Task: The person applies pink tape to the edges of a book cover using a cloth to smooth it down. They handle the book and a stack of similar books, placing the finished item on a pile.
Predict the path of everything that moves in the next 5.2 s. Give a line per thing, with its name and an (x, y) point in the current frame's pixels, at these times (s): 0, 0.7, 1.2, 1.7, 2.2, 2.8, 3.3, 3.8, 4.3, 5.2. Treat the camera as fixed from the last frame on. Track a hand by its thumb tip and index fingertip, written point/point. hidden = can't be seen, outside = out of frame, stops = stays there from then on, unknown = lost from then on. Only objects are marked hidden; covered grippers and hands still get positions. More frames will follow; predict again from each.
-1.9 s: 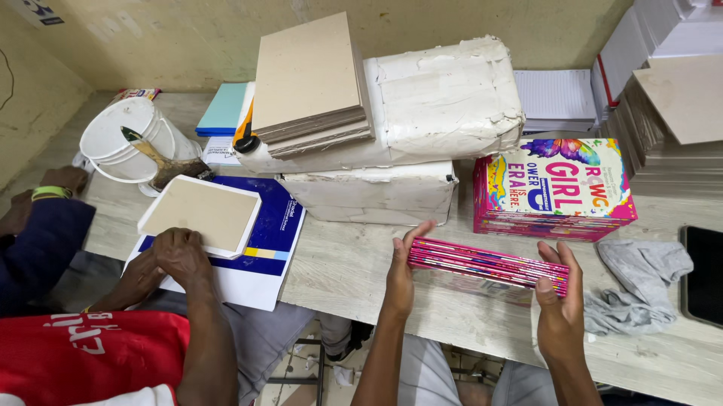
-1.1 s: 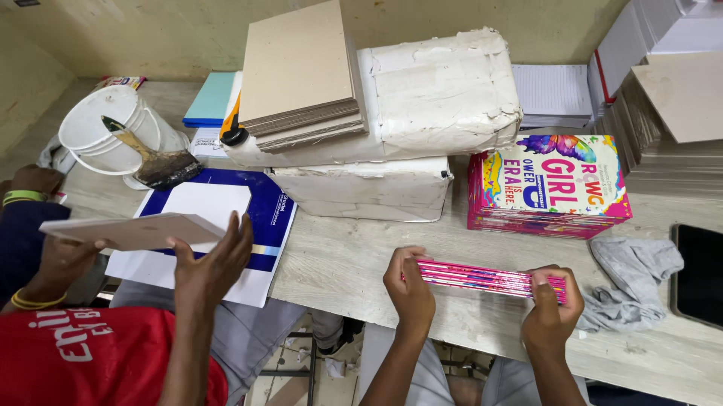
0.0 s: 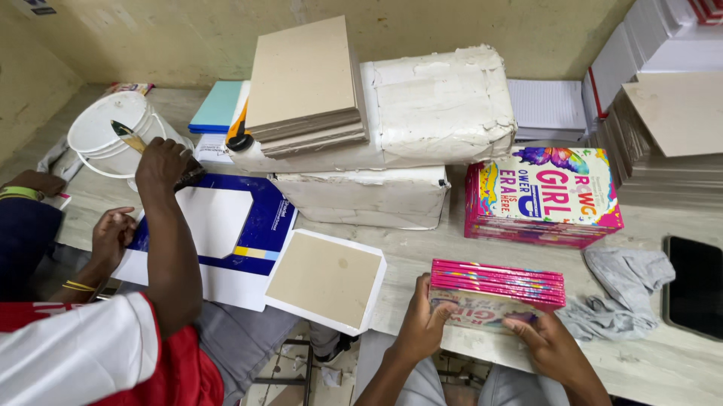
bundle of colorful printed book covers: (497, 297) (566, 280) (537, 305) (592, 239) (574, 187) (554, 186) stops
cardboard book cover with pink and white edges: (324, 281) (324, 281) (324, 281) (324, 281) (324, 281) (332, 281) (328, 290) (444, 396) (502, 353) (497, 308)
left hand: (453, 299)/(446, 279) (493, 337)/(495, 280) (508, 337)/(490, 291) (488, 292)/(487, 250) (376, 321)/(389, 317) (304, 319)/(292, 328) (328, 317)/(320, 324) (380, 332)/(390, 316) (452, 290)/(455, 282) (447, 284)/(454, 259)
right hand: (511, 322)/(504, 314) (577, 340)/(605, 346) (518, 369)/(536, 328) (616, 269)/(624, 248) (585, 199)/(584, 186) (546, 205)/(521, 239) (548, 280)/(531, 296) (556, 300)/(550, 301) (514, 321)/(519, 296) (519, 315)/(529, 294)

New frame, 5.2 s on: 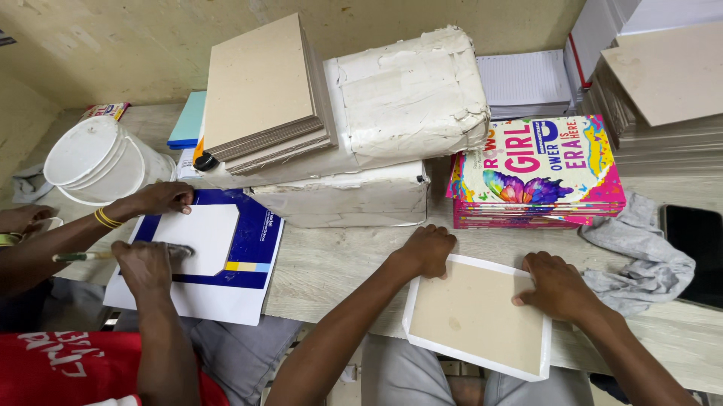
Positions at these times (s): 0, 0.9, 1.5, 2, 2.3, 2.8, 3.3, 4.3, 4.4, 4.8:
cardboard book cover with pink and white edges: (479, 316) (463, 307) (452, 294) (451, 289) (449, 291) (455, 305) (449, 290) (442, 281) (440, 280) (434, 275)
grey cloth: (638, 259) (638, 259) (561, 248) (562, 248) (588, 256) (584, 271) (550, 246) (530, 232) (539, 247) (572, 264)
left hand: (442, 278)/(448, 250) (494, 307)/(500, 270) (479, 308)/(491, 300) (475, 309)/(492, 296) (472, 310)/(493, 295) (485, 322)/(488, 287) (472, 309)/(470, 282) (463, 303)/(454, 285) (463, 301)/(449, 273) (461, 298)/(453, 264)
right hand: (518, 302)/(527, 279) (507, 321)/(518, 301) (508, 300)/(492, 285) (510, 305)/(504, 314) (528, 315)/(524, 326) (536, 344)/(515, 320) (498, 308)/(484, 303) (444, 270)/(444, 263) (473, 285)/(468, 287) (494, 293)/(487, 303)

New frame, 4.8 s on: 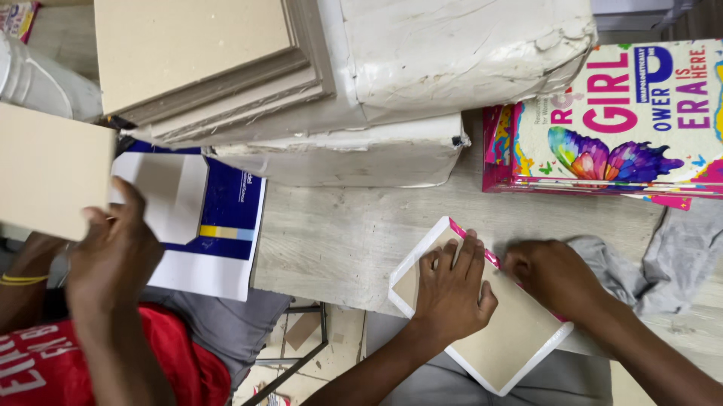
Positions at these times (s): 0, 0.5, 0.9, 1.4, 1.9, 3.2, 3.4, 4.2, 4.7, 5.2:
cardboard book cover with pink and white edges: (479, 307) (482, 313) (484, 307) (469, 299) (508, 314) (484, 303) (483, 301) (480, 300) (482, 316) (482, 313)
grey cloth: (650, 265) (623, 243) (700, 282) (703, 280) (703, 280) (644, 262) (658, 275) (695, 282) (668, 288) (610, 240)
left hand: (486, 285)/(479, 243) (480, 284)/(471, 272) (460, 314)/(460, 288) (449, 339)/(444, 331) (456, 282)/(454, 258) (496, 291)/(509, 289) (496, 289)/(510, 285) (499, 289)/(521, 264) (514, 309)/(512, 260) (469, 296)/(476, 264)
right hand: (521, 271)/(512, 282) (478, 239)/(471, 243) (568, 328)/(570, 297) (511, 319)/(528, 274) (535, 296)/(546, 270) (542, 278)/(535, 279) (562, 291)/(558, 303) (578, 312)/(579, 325) (551, 323)/(546, 308) (477, 226)/(470, 231)

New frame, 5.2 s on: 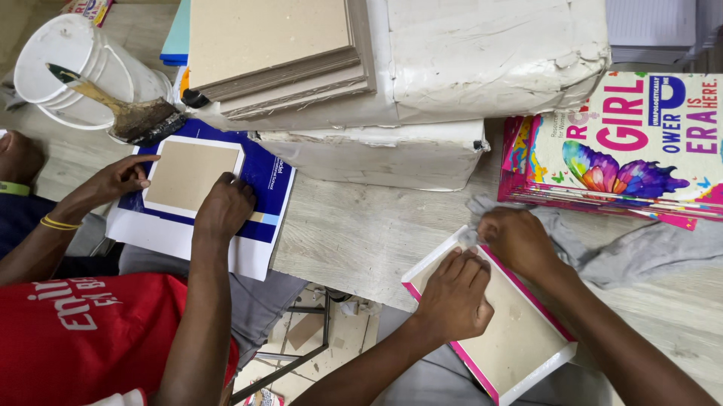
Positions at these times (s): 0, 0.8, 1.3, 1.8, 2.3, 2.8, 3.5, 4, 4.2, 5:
cardboard book cover with pink and white edges: (489, 316) (491, 319) (494, 325) (508, 323) (534, 399) outside outside (552, 345) (537, 388) (483, 405)
grey cloth: (616, 250) (632, 267) (687, 324) outside stops
left hand: (477, 299)/(487, 269) (472, 287)/(485, 278) (450, 289)/(461, 289) (500, 364)/(500, 372) (499, 340)/(496, 342) (513, 341)/(524, 334) (475, 303)/(531, 321) (482, 327)/(480, 347) (524, 350)/(528, 346) (512, 329)/(508, 339)
right hand: (491, 237)/(484, 241) (497, 248)/(484, 248) (606, 345)/(610, 356) (509, 247)/(495, 244) (502, 338)/(486, 335) (527, 329)/(510, 330) (561, 329)/(587, 364) (690, 293)/(637, 268) (546, 375)/(529, 313) (525, 329)/(519, 322)

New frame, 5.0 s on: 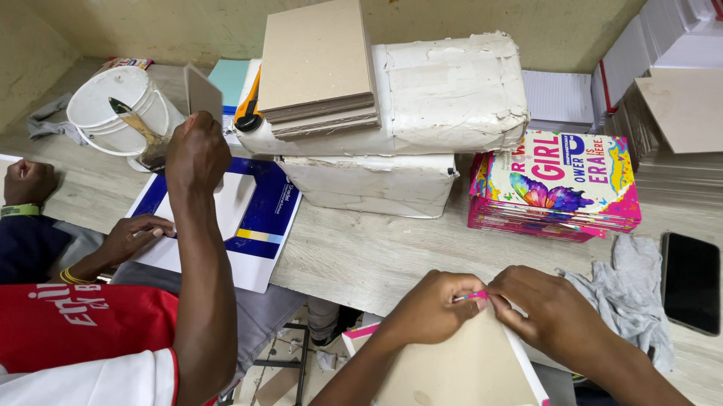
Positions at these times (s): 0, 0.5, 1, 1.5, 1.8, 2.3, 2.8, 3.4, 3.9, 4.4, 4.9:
cardboard book cover with pink and white edges: (463, 367) (461, 329) (471, 334) (478, 320) (481, 322) (444, 315) (443, 314) (442, 316) (445, 313) (445, 313) (506, 342)
grey cloth: (627, 293) (627, 293) (627, 293) (627, 293) (627, 293) (627, 293) (572, 258) (562, 255) (613, 307) (645, 306) (645, 306)
left hand: (482, 301)/(480, 310) (441, 252)/(440, 266) (446, 254)/(421, 265) (469, 270)/(467, 244) (486, 284)/(478, 258) (483, 304)/(492, 273) (458, 297)/(470, 287) (462, 297)/(470, 291) (455, 296)/(463, 280) (465, 274)/(456, 250) (499, 269)/(504, 251)
right hand: (492, 300)/(488, 295) (536, 267)/(512, 275) (529, 283)/(523, 298) (508, 283)/(522, 263) (500, 282)/(509, 271) (475, 330)/(492, 315) (496, 294)/(488, 292) (478, 276)/(481, 282) (543, 356)/(564, 333) (467, 343)/(460, 352) (590, 301)/(568, 293)

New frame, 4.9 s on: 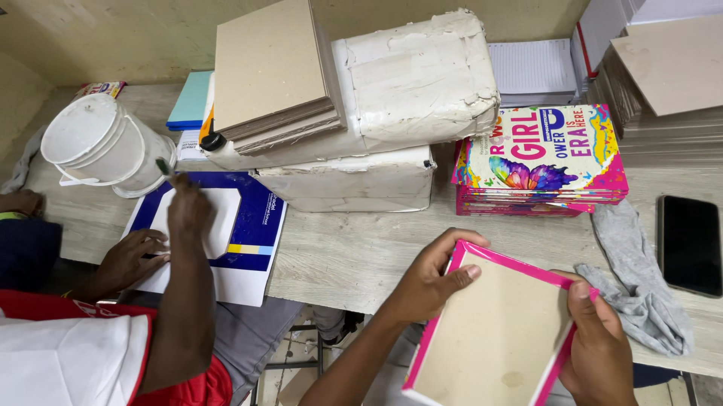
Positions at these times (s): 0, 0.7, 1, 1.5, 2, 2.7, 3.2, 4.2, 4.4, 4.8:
cardboard book cover with pink and white edges: (497, 336) (504, 351) (503, 348) (512, 348) (519, 355) (513, 351) (513, 347) (479, 294) (467, 339) (482, 377)
left hand: (478, 266)/(485, 246) (481, 274)/(469, 280) (479, 263)/(484, 285) (485, 277)/(502, 276) (481, 288)/(486, 286) (499, 278)/(514, 274) (493, 284)/(513, 277) (404, 253)/(401, 219) (509, 332)/(492, 319) (501, 325)/(486, 342)
right hand: (580, 283)/(559, 276) (581, 292)/(547, 307) (581, 290)/(545, 307) (593, 289)/(572, 326) (599, 289)/(567, 311) (592, 292)/(581, 334) (591, 288)/(565, 312) (546, 324)/(530, 336) (518, 335)/(522, 341) (504, 335)/(520, 333)

